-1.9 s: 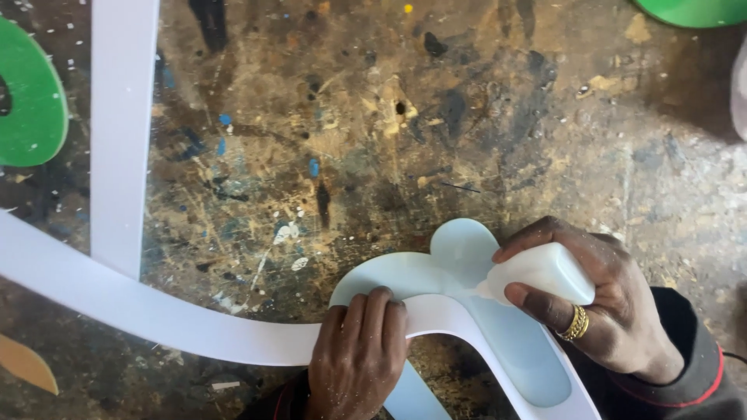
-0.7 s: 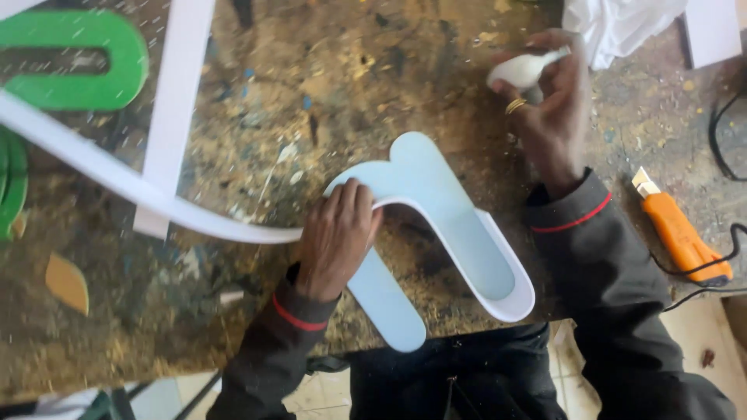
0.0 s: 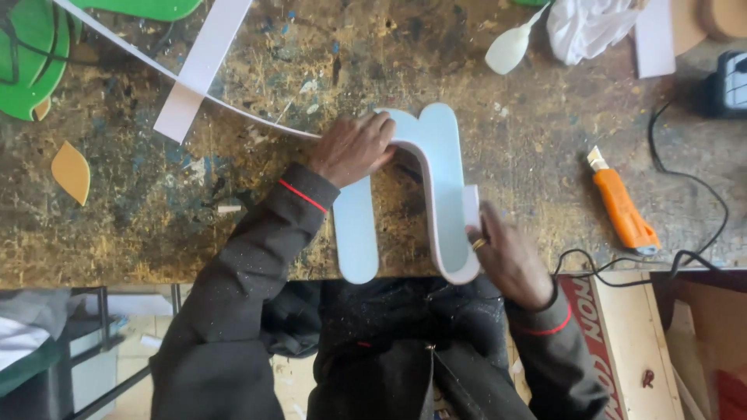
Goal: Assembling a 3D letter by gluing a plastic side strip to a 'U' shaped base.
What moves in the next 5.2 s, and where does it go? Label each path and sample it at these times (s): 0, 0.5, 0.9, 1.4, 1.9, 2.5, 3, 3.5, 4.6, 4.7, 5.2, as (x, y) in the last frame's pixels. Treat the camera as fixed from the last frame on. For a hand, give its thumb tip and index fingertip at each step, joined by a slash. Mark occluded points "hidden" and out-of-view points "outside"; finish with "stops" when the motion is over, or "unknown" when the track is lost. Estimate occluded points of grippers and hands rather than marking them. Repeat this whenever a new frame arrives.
light blue U-shaped letter base: (434, 146) (455, 179) (455, 174) (443, 130) (443, 126) (443, 129) (444, 130) (444, 130) stops
long flexible white plastic strip: (306, 135) (345, 117) (363, 113) (369, 123) (378, 131) (390, 142) (392, 144) (396, 143) (398, 136) stops
left hand: (392, 147)/(382, 136) (428, 143)/(416, 148) (433, 138)/(422, 148) (423, 160)/(423, 153) (430, 157)/(431, 149) (439, 145)/(425, 158) (435, 142)/(421, 162) (434, 150)/(414, 170) (435, 153)/(416, 163) (434, 151)/(417, 164) (437, 157)/(425, 158)
right hand: (468, 232)/(474, 214) (411, 282)/(435, 250) (395, 303)/(416, 280) (450, 162)/(450, 173) (447, 170)/(449, 182) (445, 198)/(450, 201) (447, 195)/(451, 204) (443, 190)/(448, 196) (439, 192)/(447, 186) (440, 193)/(449, 187) (443, 175)/(449, 191)

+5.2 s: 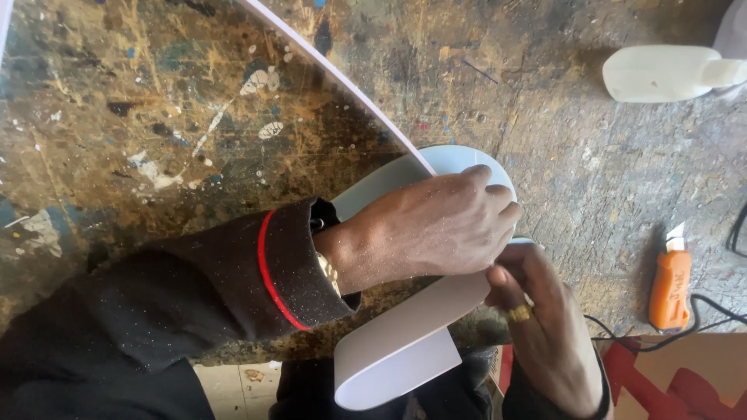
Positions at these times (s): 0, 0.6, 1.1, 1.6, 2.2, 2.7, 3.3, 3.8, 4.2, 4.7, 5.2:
light blue U-shaped letter base: (493, 169) (494, 199) (487, 194) (484, 195) (483, 191) (484, 187) (484, 187) (487, 192) stops
long flexible white plastic strip: (420, 161) (374, 107) (315, 189) (316, 217) (319, 228) (326, 228) (330, 230) (328, 231) (329, 227) (335, 216) (328, 210)
left hand: (481, 222)/(462, 221) (436, 141)/(414, 155) (436, 176)/(409, 200) (435, 189)/(408, 223) (433, 198)/(411, 234) (438, 197)/(418, 226) (431, 198)/(418, 233) (441, 196)/(421, 225) (441, 196)/(419, 224) (443, 194)/(426, 221) (454, 196)/(425, 228)
right hand: (496, 276)/(486, 271) (495, 265)/(495, 259) (496, 264)/(491, 253) (494, 266)/(488, 253) (495, 268)/(488, 253) (501, 263)/(495, 251) (501, 262)/(498, 254) (499, 261)/(493, 254) (500, 261)/(493, 250) (498, 259)/(481, 232) (497, 261)/(479, 232)

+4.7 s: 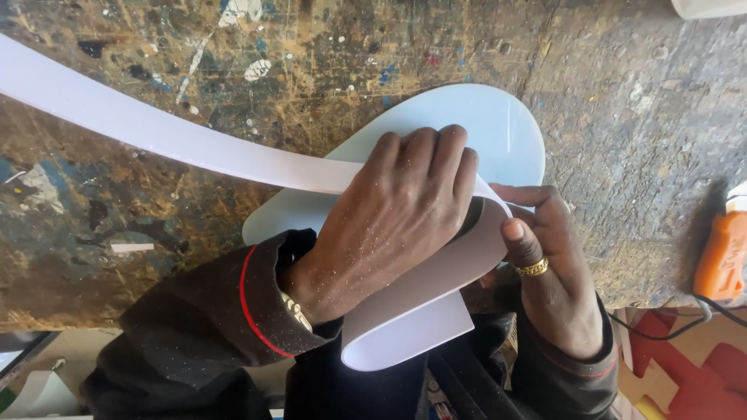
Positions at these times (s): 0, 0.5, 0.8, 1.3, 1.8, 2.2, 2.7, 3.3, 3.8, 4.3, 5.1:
translucent glue bottle: (711, 8) (711, 8) (711, 8) outside (570, 182) (557, 169) (544, 163) (573, 187) (601, 204) (723, 113) (724, 119)
light blue U-shaped letter base: (509, 146) (509, 144) (508, 149) (523, 198) (518, 161) (497, 137) (478, 132) (502, 146) (509, 168) (517, 180) (539, 228)
long flexible white plastic strip: (329, 176) (321, 169) (315, 168) (305, 172) (320, 167) (324, 157) (319, 162) (321, 163) (312, 166) (301, 168) (358, 160)
left hand: (449, 149)/(429, 181) (462, 151)/(428, 190) (456, 147)/(428, 188) (445, 156)/(424, 184) (444, 167)/(429, 183) (452, 166)/(436, 171) (446, 167)/(430, 183) (442, 165)/(430, 181) (439, 174)/(423, 183) (454, 160)/(426, 187) (494, 171)/(469, 199)
right hand: (512, 225)/(496, 196) (511, 227)/(494, 196) (521, 229)/(508, 196) (716, 11)/outside (611, 187)/(606, 164) (594, 152)/(572, 138) (571, 148)/(551, 127) (594, 173)/(575, 157) (643, 202)/(621, 177) (703, 145)/outside (408, 369)/(432, 348)

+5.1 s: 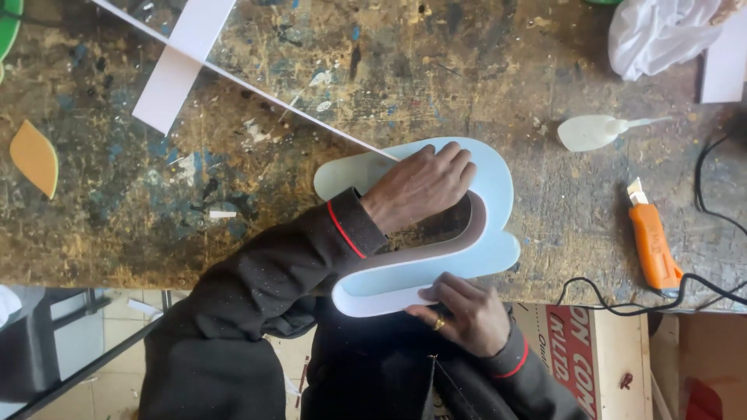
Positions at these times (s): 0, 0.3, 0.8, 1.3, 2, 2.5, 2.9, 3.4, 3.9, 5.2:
light blue U-shaped letter base: (490, 192) (504, 207) (503, 170) (495, 169) (491, 168) (489, 166) (485, 160) (487, 171) (492, 175) (504, 176)
long flexible white plastic strip: (376, 150) (396, 146) (397, 152) (393, 146) (385, 166) (388, 175) (390, 177) (390, 177) (388, 178) (361, 174)
left hand: (460, 165)/(446, 183) (473, 167)/(457, 186) (478, 177)/(465, 185) (460, 163)/(445, 175) (456, 162)/(447, 187) (453, 166)/(447, 189) (453, 166)/(447, 188) (457, 168)/(443, 191) (458, 170)/(446, 188) (435, 165)/(427, 174)
right hand: (408, 311)/(426, 298) (402, 299)/(412, 288) (482, 201)/(499, 214) (480, 199)/(502, 216) (482, 202)/(501, 221) (486, 205)/(498, 219) (490, 202)/(507, 216) (490, 215)/(495, 229) (496, 212)/(491, 223) (510, 258)/(481, 212)

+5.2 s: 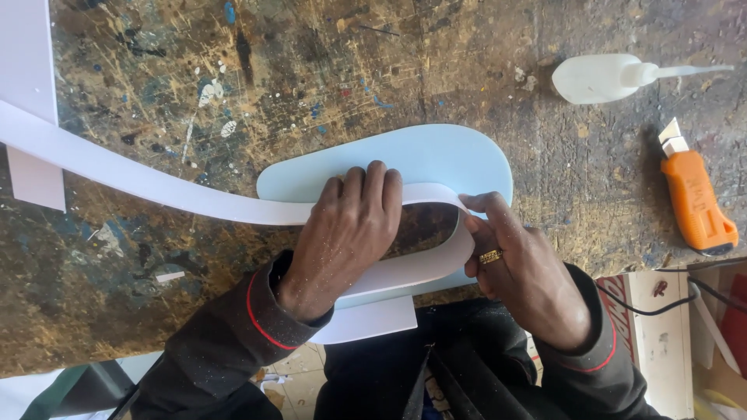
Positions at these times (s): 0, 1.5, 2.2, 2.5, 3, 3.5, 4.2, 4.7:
translucent glue bottle: (600, 78) (600, 78) (569, 96) (542, 109) (476, 126) (473, 128) (511, 137) (554, 169)
light blue U-shaped letter base: (479, 169) (477, 170) (486, 182) (481, 165) (419, 144) (414, 144) (441, 151) (477, 162)
long flexible white plastic strip: (292, 213) (279, 221) (280, 216) (286, 201) (292, 195) (295, 196) (293, 197) (298, 191)
left hand: (384, 178)/(376, 190) (387, 179)/(375, 207) (390, 183)/(376, 206) (394, 171)/(378, 201) (392, 170)/(379, 196) (394, 172)/(379, 200) (389, 172)/(379, 197) (404, 180)/(384, 201)
right hand: (499, 275)/(459, 212) (473, 226)/(454, 205) (564, 109)/(560, 84) (530, 120)/(532, 100) (453, 126)/(449, 130) (447, 130)/(444, 128) (486, 134)/(482, 133) (539, 165)/(527, 161)

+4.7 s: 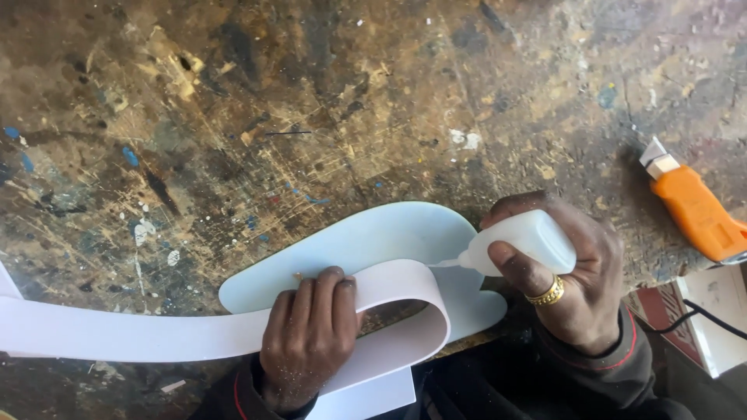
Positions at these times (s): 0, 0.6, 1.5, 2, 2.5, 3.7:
translucent glue bottle: (521, 244) (478, 240) (568, 245) (561, 193) stops
light blue U-shaped letter base: (438, 237) (402, 234) (445, 266) (446, 284) (375, 245) (376, 258)
long flexible white plastic strip: (245, 333) (242, 344) (236, 353) (250, 334) (264, 305) (318, 309)
left hand: (358, 284)/(347, 299) (363, 285)/(344, 303) (368, 287)/(339, 301) (339, 274)/(338, 294) (370, 259)/(352, 267) (302, 298)/(289, 301)
right hand: (498, 251)/(490, 234) (454, 247)/(446, 227) (568, 288)/(572, 247) (518, 240)/(611, 219) (409, 289)/(418, 294) (454, 287)/(444, 306)

